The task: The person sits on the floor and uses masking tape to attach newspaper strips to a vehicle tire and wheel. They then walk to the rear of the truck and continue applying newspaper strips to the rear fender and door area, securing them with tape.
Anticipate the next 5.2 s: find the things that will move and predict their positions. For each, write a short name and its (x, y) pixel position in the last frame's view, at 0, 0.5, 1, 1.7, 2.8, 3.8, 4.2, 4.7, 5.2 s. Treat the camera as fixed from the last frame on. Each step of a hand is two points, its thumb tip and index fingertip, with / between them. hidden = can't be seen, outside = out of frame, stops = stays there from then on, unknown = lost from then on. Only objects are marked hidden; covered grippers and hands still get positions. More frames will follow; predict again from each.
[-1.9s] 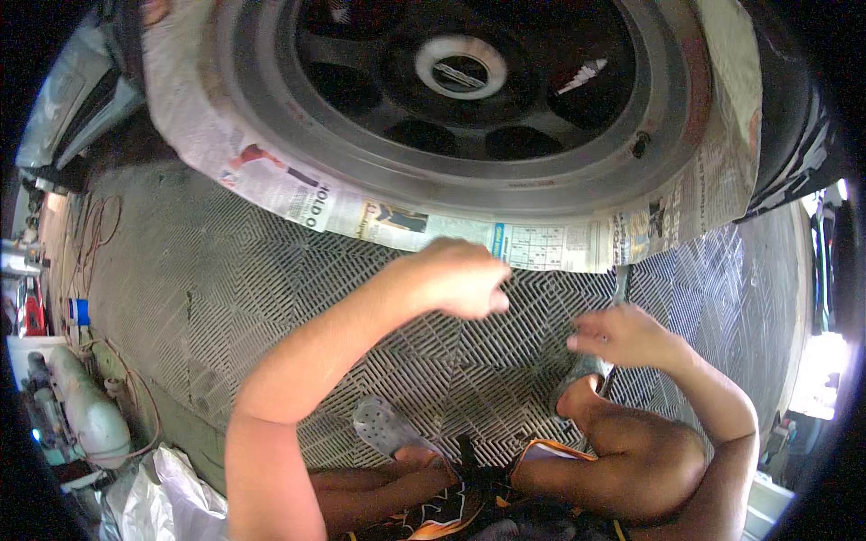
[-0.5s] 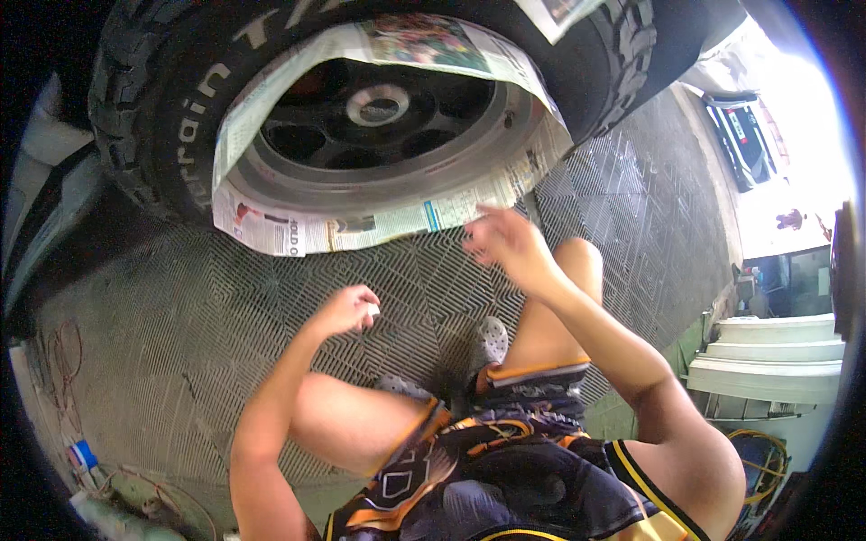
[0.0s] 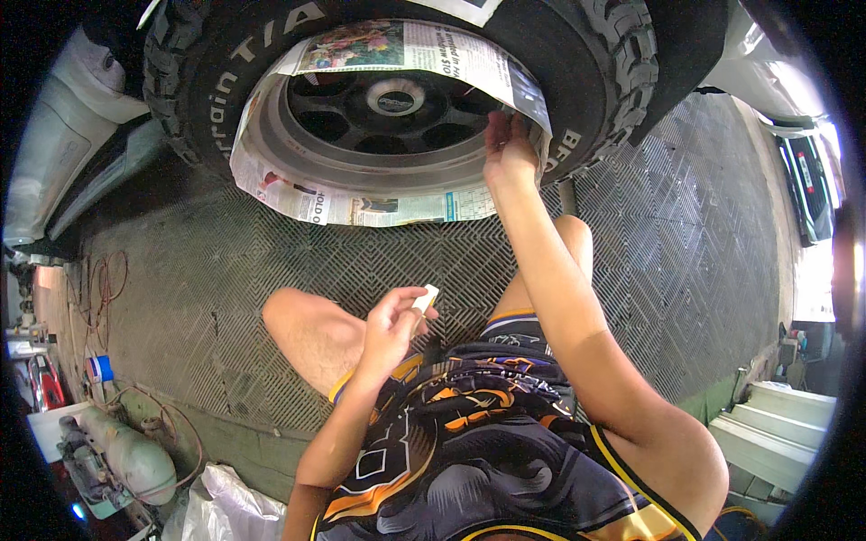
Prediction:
roll of masking tape: (425, 300) (425, 275) (429, 274) (433, 277) (439, 269) (320, 270) (178, 260) hidden outside
left hand: (416, 311)/(425, 292) (424, 291)/(416, 252) (443, 292)/(445, 250) (442, 294)/(441, 253) (450, 293)/(444, 257) (315, 269)/(295, 249) (211, 253)/(174, 235) unknown
right hand: (519, 115)/(509, 112) (440, 281)/(435, 265) (458, 288)/(460, 280) (456, 285)/(457, 268) (459, 285)/(460, 280) (515, 254)/(516, 250) unknown

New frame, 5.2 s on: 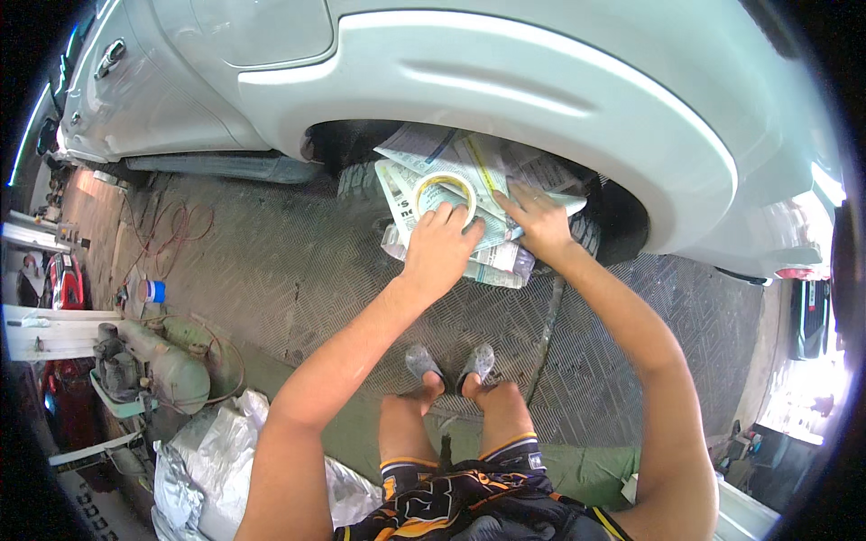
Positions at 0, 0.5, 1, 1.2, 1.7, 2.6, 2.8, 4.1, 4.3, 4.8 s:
roll of masking tape: (444, 200) (342, 435) (391, 516) hidden hidden hidden hidden hidden hidden hidden
stack of newspaper sheets: (480, 183) (497, 284) (512, 356) (517, 347) (534, 366) (604, 426) (627, 421) (724, 282) (738, 249) (734, 221)
left hand: (464, 245)/(478, 225) (398, 437)/(380, 420) (405, 495)/(400, 495) (389, 475)/(385, 477) (298, 364)/(305, 353) (440, 340)/(443, 331) (503, 338)/(512, 333) (661, 213)/(657, 217) (650, 204)/(646, 207) (680, 155)/(678, 156)
right hand: (515, 221)/(497, 191) (578, 337)/(579, 298) (584, 369)/(578, 345) (588, 350)/(584, 330) (558, 424)/(567, 405) (607, 453)/(611, 450) (632, 451)/(639, 445) (733, 303)/(736, 299) (750, 274)/(752, 266) (744, 232)/(744, 232)

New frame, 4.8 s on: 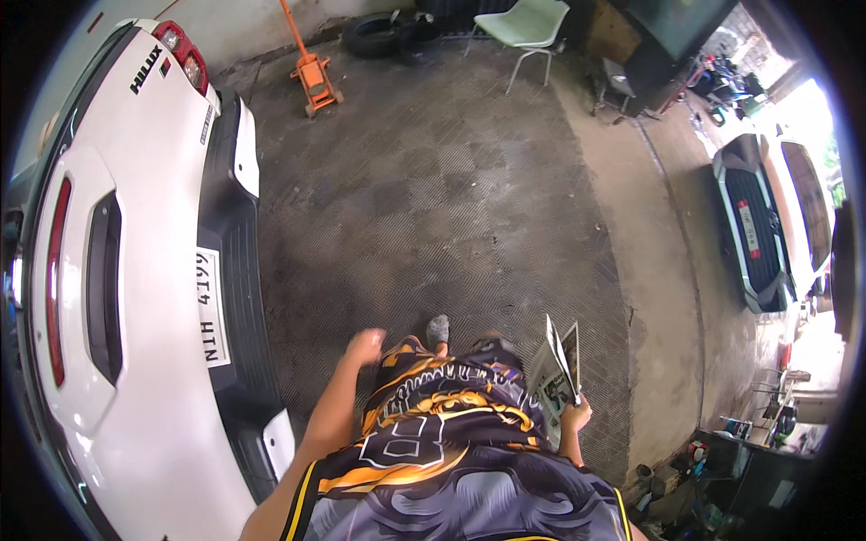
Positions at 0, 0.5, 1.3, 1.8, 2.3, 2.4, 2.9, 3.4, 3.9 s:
roll of masking tape: hidden hidden hidden (229, 116) (246, 147) (244, 144) hidden hidden hidden
stack of newspaper sheets: (556, 375) (528, 261) (439, 104) (372, 81) (276, 64) (276, 61) (265, 65) (193, 81) (138, 97)
left hand: (377, 341)/(384, 333) (341, 277)/(345, 278) (291, 141)/(293, 145) (241, 105)/(243, 108) (246, 143)/(250, 144) (245, 140)/(248, 141) (161, 122)/(164, 124) (183, 137)/(188, 138) (149, 140)/(150, 145)
right hand: (574, 400)/(579, 393) (555, 271)/(558, 268) (444, 82)/(448, 79) (367, 59)/(371, 57) (274, 38)/(270, 40) (270, 40)/(269, 41) (250, 51)/(254, 50) (185, 66)/(183, 68) (142, 80)/(138, 84)

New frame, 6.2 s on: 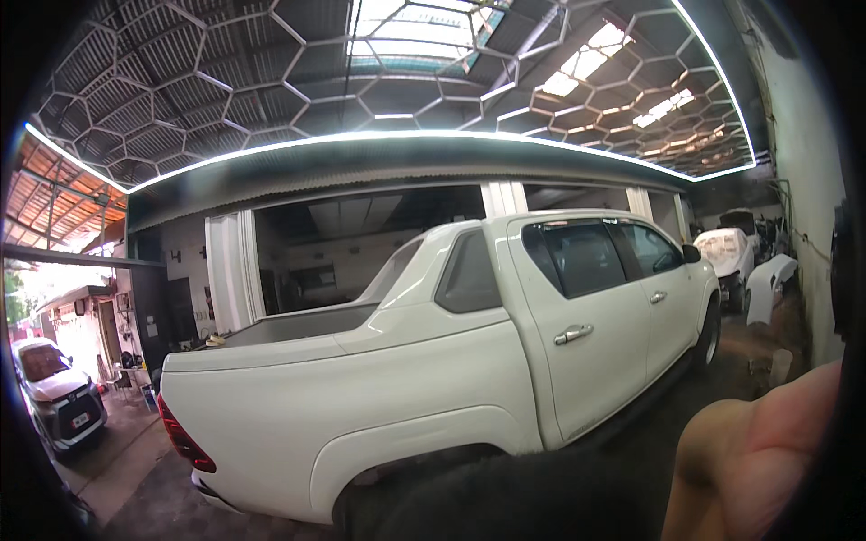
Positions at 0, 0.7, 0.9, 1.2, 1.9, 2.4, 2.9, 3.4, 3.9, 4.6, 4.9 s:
roll of masking tape: hidden hidden hidden hidden outside outside outside (403, 499) (415, 469) stops
long folded newspaper strip: hidden hidden hidden hidden hidden hidden hidden (682, 537) (595, 529) (537, 502) (487, 531)
right hand: (673, 402)/(685, 369) (637, 468)/(642, 447) (625, 512)/(626, 496) (599, 487)/(595, 488) unknown

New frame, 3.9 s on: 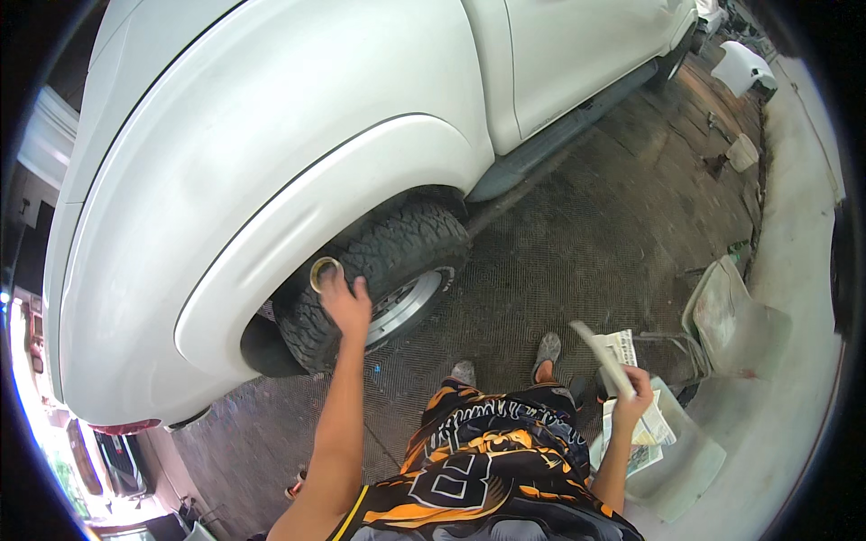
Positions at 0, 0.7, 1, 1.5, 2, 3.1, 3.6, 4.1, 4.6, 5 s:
long folded newspaper strip: (605, 357) (540, 344) (479, 439) (419, 436) (479, 410) (493, 405) (491, 391) (488, 392) (436, 428) (444, 432)
left hand: (361, 282)/(343, 267) (525, 388)/(527, 366) (402, 511)/(395, 506) (310, 524)/(308, 518) (375, 513)/(370, 502) (489, 402)/(461, 376) (480, 390)/(471, 390) (487, 395)/(470, 389) (397, 455)/(373, 439) (367, 464)/(349, 451)
right hand: (616, 377)/(623, 370) (547, 343)/(541, 334) (552, 347)/(546, 342) (513, 343)/(504, 345) (562, 297)/(553, 294) (496, 384)/(484, 377) (500, 366)/(490, 362) (499, 367)/(487, 366) (478, 409)/(470, 398) (481, 407)/(474, 401)

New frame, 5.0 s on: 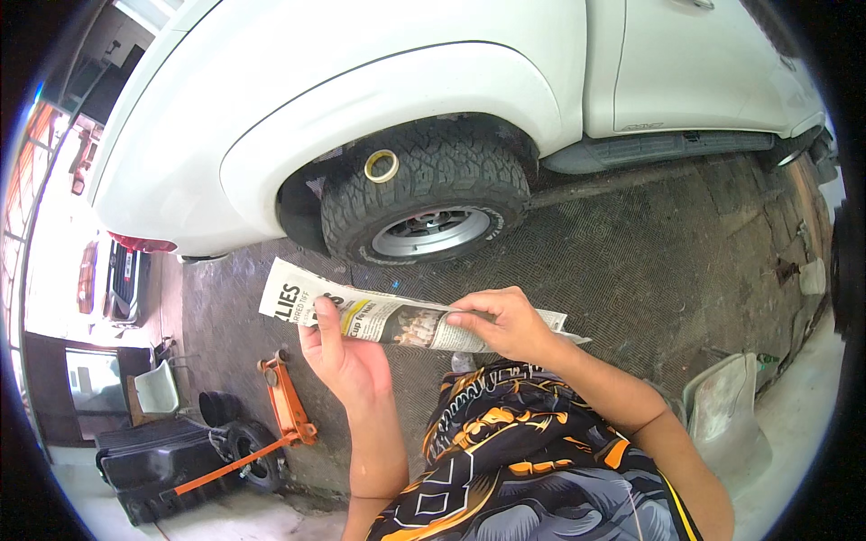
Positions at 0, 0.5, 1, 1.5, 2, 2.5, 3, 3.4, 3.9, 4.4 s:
long folded newspaper strip: (403, 319) (375, 340) (362, 353) (386, 341) (387, 339) (388, 338) (487, 330) (594, 361) (550, 330) (635, 258)
left hand: (318, 305)/(311, 288) (264, 314)/(266, 301) (190, 358)/(198, 343) (193, 364)/(195, 350) (196, 365)/(202, 351) (205, 364)/(210, 349) (348, 341)/(345, 338) (521, 353)/(515, 353) (404, 338)/(401, 342) (477, 278)/(476, 272)
right hand: (452, 320)/(449, 313) (468, 350)/(465, 337) (521, 332)/(523, 325) (544, 305)/(543, 297) (545, 304)/(542, 286) (551, 295)/(545, 283) (604, 305)/(604, 308) (679, 378)/(680, 381) (644, 311)/(643, 313) (744, 235)/(742, 232)

